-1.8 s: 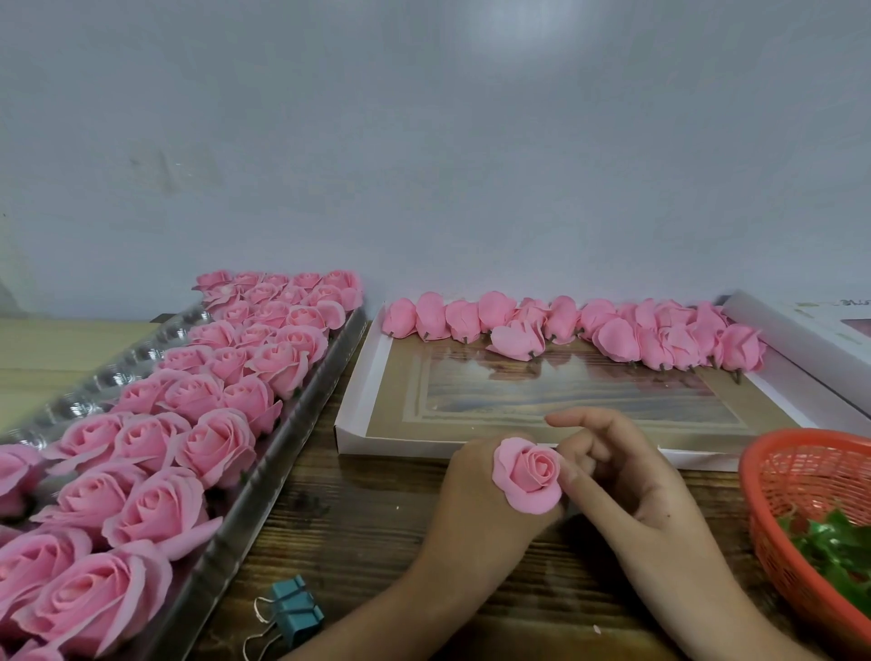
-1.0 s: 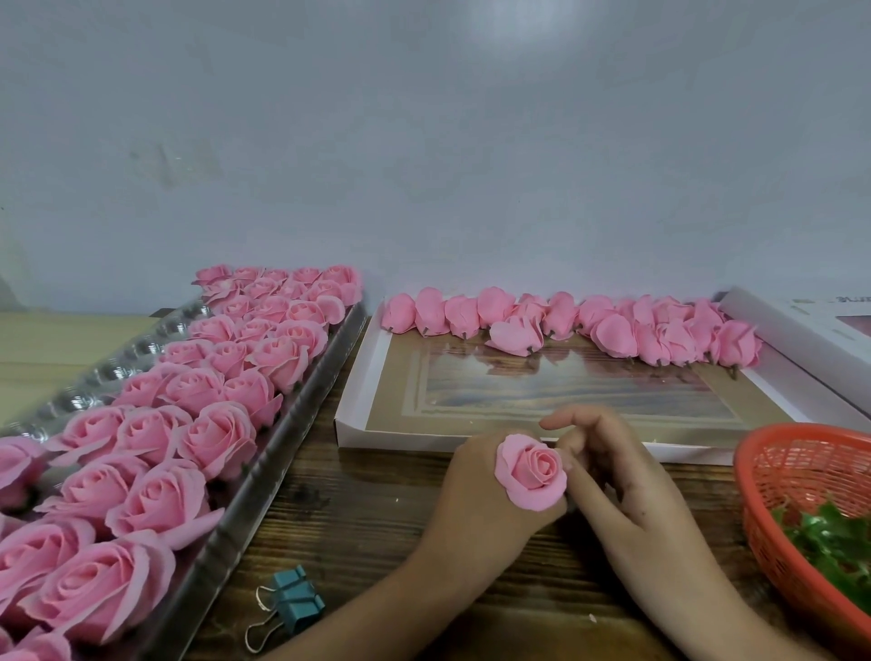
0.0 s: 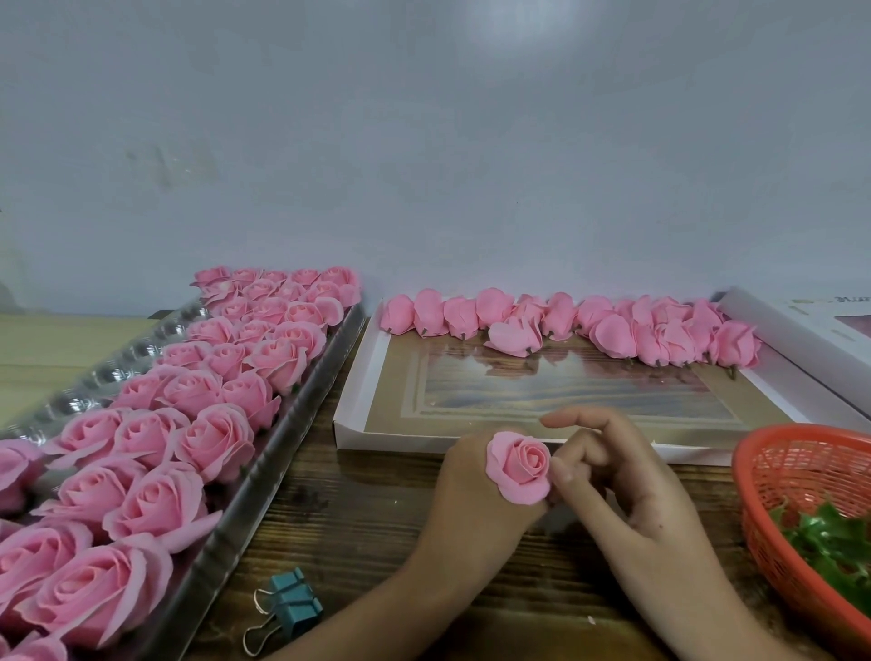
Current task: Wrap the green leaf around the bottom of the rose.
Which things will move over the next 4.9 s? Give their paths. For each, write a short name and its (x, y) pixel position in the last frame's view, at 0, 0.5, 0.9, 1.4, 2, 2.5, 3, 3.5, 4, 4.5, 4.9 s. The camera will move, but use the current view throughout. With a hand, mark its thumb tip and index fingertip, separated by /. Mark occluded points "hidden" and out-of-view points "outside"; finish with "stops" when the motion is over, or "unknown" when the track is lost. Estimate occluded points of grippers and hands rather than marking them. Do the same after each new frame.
pink foam rose: (520, 466) (526, 470) (525, 469) (528, 471) (530, 471) (525, 467) (522, 466) (540, 481) (540, 482) (530, 477) (530, 475)
left hand: (560, 474)/(544, 498) (561, 474)/(541, 498) (554, 470)/(542, 499) (556, 470)/(567, 491) (552, 472)/(565, 482) (562, 465)/(552, 474) (548, 475)/(559, 488) (568, 478)/(559, 494) (567, 485)/(567, 499) (571, 480)/(556, 494) (570, 480)/(554, 498)
right hand: (542, 461)/(541, 428) (558, 469)/(547, 427) (543, 472)/(540, 435) (510, 495)/(512, 446) (521, 499)/(536, 439) (524, 480)/(538, 446) (519, 500)/(534, 438) (514, 502)/(517, 459) (516, 497)/(517, 451) (552, 444)/(546, 487) (554, 454)/(556, 479)

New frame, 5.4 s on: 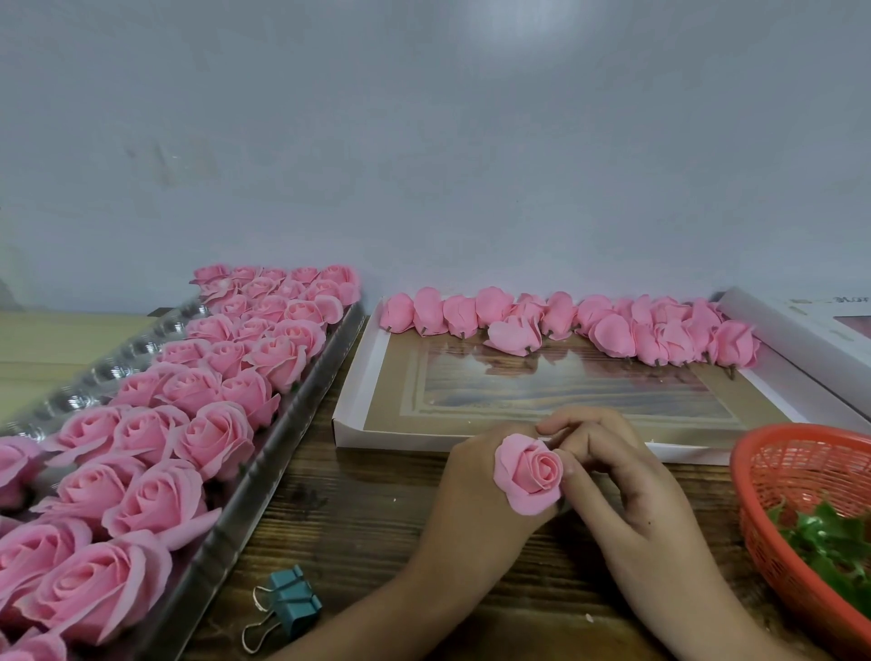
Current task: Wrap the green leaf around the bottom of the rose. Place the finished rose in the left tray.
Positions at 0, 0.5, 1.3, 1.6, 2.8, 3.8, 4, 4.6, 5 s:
pink foam rose: (528, 473) (529, 472) (543, 488) (542, 483) (546, 490) (537, 474) (540, 452) (260, 330) (153, 283)
left hand: (567, 479)/(550, 487) (573, 473)/(558, 481) (577, 496)/(564, 507) (586, 491)/(563, 500) (580, 491)/(561, 500) (579, 476)/(571, 491) (572, 472)/(551, 442) unknown
right hand: (548, 447)/(558, 493) (552, 454)/(552, 491) (557, 449)/(550, 476) (572, 435)/(558, 458) (562, 448)/(527, 438) (519, 492)/(521, 448) (587, 439)/(577, 400) (584, 437)/(560, 413) (584, 435)/(556, 424)

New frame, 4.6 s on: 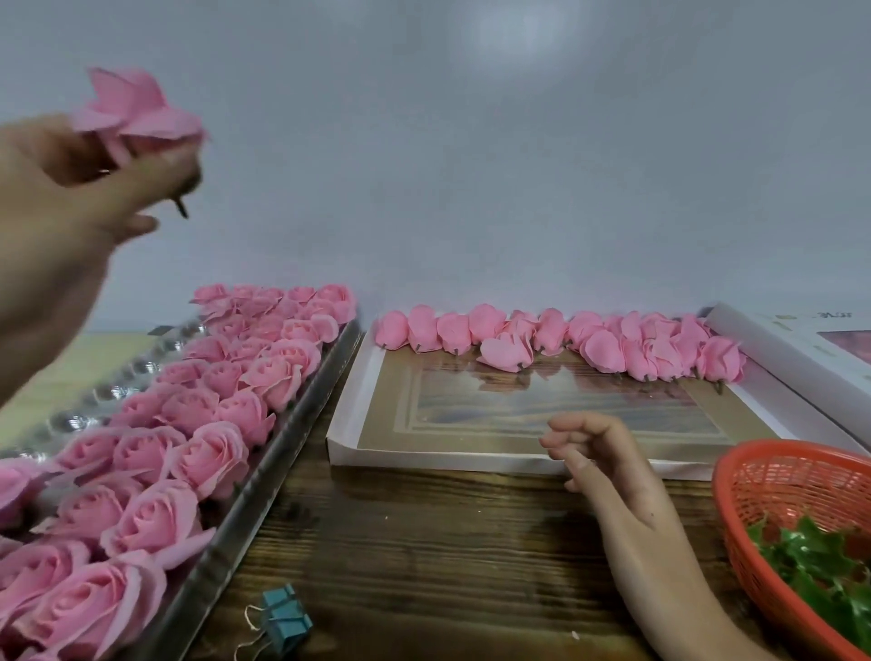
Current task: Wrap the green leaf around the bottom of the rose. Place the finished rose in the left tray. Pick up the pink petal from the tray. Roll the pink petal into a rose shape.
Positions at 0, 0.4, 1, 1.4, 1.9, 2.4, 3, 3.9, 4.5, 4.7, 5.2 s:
pink foam rose: (266, 353) (154, 303) (191, 309) (188, 311) stops
pink foam rosebud with loose petals: (506, 353) (506, 353) (506, 353) (506, 353) (506, 353) (506, 353) (514, 352) (549, 362) (542, 469) (538, 462) (549, 463)
right hand: (568, 455)/(546, 431) (571, 452)/(544, 441) (553, 459)/(531, 453) (548, 451)/(526, 443) (557, 463)/(526, 457) (548, 461)/(526, 461) (540, 470)/(523, 468) (549, 444)/(521, 441) (515, 486)/(508, 451) (515, 473)/(519, 447) (530, 481)/(529, 457)

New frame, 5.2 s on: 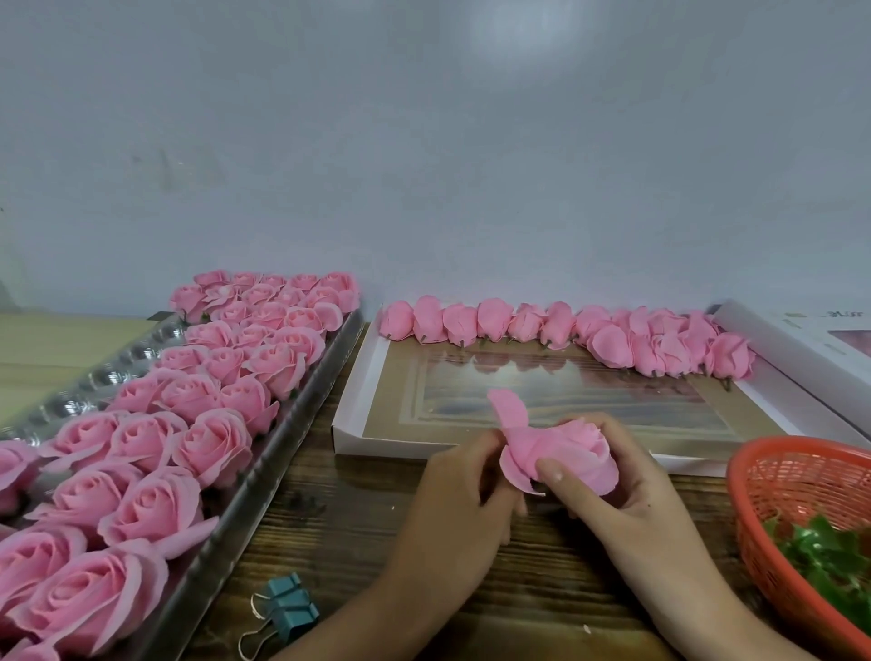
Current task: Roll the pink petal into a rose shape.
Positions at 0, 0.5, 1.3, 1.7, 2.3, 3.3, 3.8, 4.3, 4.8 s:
pink foam rosebud with loose petals: (562, 455) (545, 471) (516, 468) (544, 495) (551, 501) (533, 491) (536, 485) (525, 481) (543, 494)
left hand: (523, 466)/(549, 456) (542, 488)/(553, 491) (549, 497)/(541, 452) (574, 513)/(577, 500) (566, 498)/(557, 471) (563, 499)/(561, 475) (565, 509)/(554, 468) (572, 503)/(562, 486) (574, 509)/(561, 510)
right hand: (543, 473)/(541, 449) (518, 480)/(518, 447) (533, 497)/(542, 421) (500, 540)/(510, 436) (521, 525)/(532, 469) (510, 518)/(518, 450) (515, 511)/(547, 452) (512, 514)/(526, 512) (518, 502)/(519, 507)

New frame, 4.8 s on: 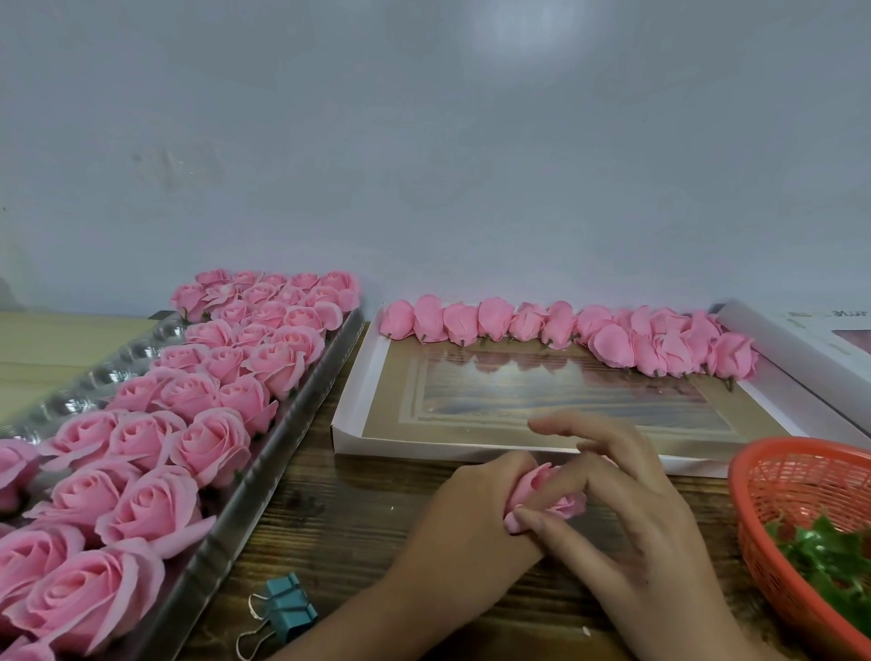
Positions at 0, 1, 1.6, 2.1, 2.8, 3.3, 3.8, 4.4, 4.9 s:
pink foam rosebud with loose petals: (542, 495) (536, 491) (544, 502) (548, 498) (529, 499) (523, 482) (527, 489) stops
left hand: (574, 511)/(560, 511) (577, 504)/(572, 480) (587, 509)/(578, 494) (569, 517)/(568, 472) (561, 509)/(560, 500) (557, 498)/(532, 428) (554, 505)/(542, 455) (558, 498)/(542, 465) (544, 499)/(542, 427)
right hand: (516, 504)/(517, 508) (524, 499)/(522, 507) (529, 487)/(541, 498) (540, 480)/(540, 455) (508, 503)/(501, 490) (508, 530)/(524, 467) (500, 526)/(530, 456) (509, 541)/(543, 428) (509, 528)/(524, 455)

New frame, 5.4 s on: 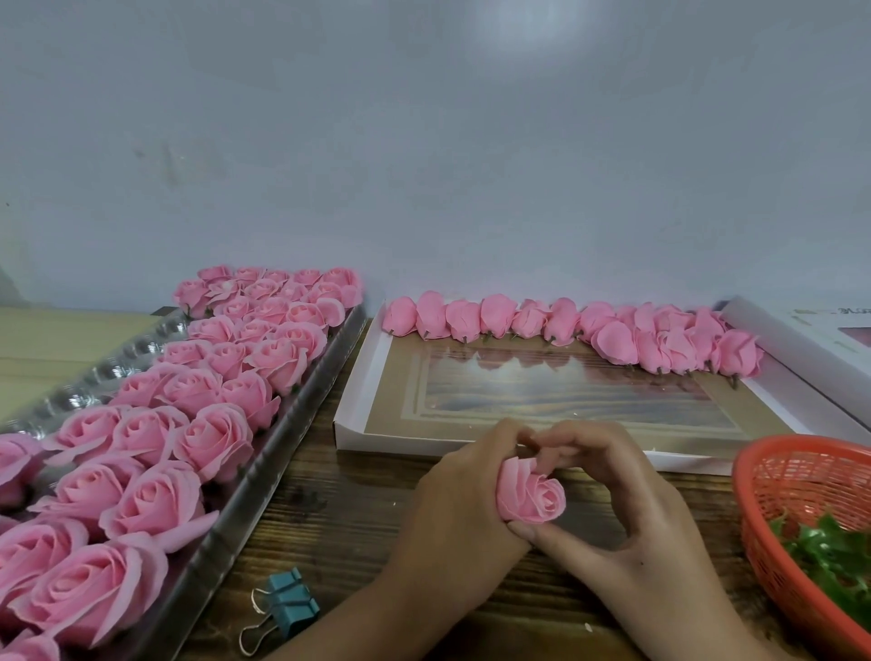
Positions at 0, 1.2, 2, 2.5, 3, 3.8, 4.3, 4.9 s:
pink foam rosebud with loose petals: (529, 492) (529, 498) (530, 502) (533, 505) (530, 497) (517, 458) (534, 463) (520, 449)
left hand: (556, 508)/(551, 462) (554, 495)/(528, 518) (563, 510)/(536, 518) (561, 495)/(540, 520) (558, 502)/(544, 510) (511, 416)/(518, 472) (509, 458)/(553, 445) (514, 443)/(543, 443)
right hand: (512, 530)/(535, 442) (511, 507)/(519, 490) (507, 509)/(515, 502) (509, 501)/(526, 505) (508, 509)/(523, 488) (536, 467)/(558, 463) (549, 467)/(554, 474) (533, 460)/(546, 480)

